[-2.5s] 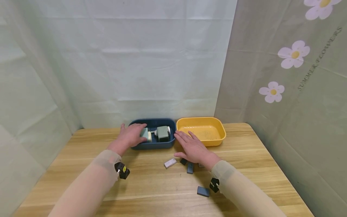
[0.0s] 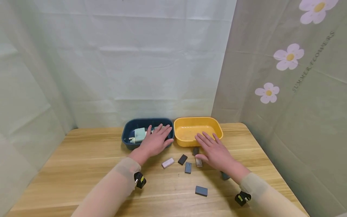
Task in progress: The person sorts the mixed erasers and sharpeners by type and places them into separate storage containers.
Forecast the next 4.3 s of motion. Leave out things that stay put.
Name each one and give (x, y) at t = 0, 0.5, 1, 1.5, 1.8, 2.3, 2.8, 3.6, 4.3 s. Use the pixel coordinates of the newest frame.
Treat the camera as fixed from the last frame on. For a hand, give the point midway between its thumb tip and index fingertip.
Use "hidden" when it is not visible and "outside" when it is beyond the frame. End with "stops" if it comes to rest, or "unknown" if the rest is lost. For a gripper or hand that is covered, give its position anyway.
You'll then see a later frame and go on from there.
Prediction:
blue-gray eraser: (225, 176) (225, 176) (225, 176) (225, 176) (225, 176) (225, 176) (227, 175) (224, 172) (220, 169)

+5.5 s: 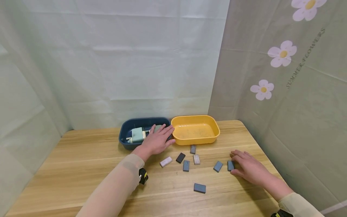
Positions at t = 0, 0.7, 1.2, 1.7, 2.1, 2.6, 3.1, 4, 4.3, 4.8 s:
blue-gray eraser: (230, 165) (228, 155) (222, 148) (217, 139) (214, 133) (212, 129) (210, 127) (209, 126) (207, 130) (208, 134)
right hand: (225, 167) (223, 158) (219, 150) (213, 141) (210, 136) (208, 131) (206, 129) (205, 127) (203, 126) (203, 125)

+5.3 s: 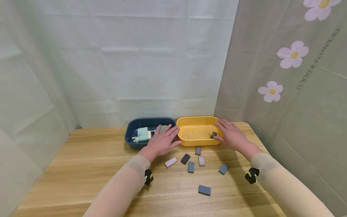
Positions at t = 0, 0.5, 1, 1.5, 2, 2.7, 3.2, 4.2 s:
right hand: (209, 131) (210, 135) (211, 141) (214, 147) (217, 153) (219, 164) (220, 168) (219, 171)

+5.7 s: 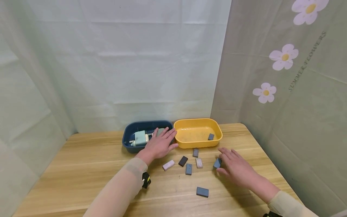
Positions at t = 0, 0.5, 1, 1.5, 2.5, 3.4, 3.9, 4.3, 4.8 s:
blue-gray eraser: (217, 163) (217, 151) (216, 144) (214, 141) (211, 135) (208, 131) (207, 129) (206, 137) (206, 137)
right hand: (213, 165) (213, 154) (212, 147) (210, 144) (207, 137) (204, 133) (202, 131) (200, 129) (198, 132)

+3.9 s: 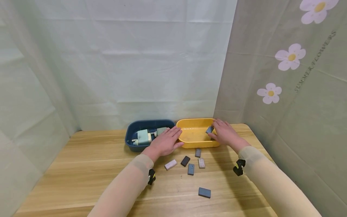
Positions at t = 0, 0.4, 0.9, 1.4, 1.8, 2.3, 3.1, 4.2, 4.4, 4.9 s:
blue-gray eraser: (209, 130) (209, 137) stops
gray eraser: (198, 153) (198, 153) (198, 153) (198, 153) (198, 153) (198, 153) (197, 155) hidden hidden (209, 162)
right hand: (205, 131) (202, 129) (200, 132) (199, 141) (197, 147) (194, 155) (191, 160) (194, 164) (197, 166) (202, 166)

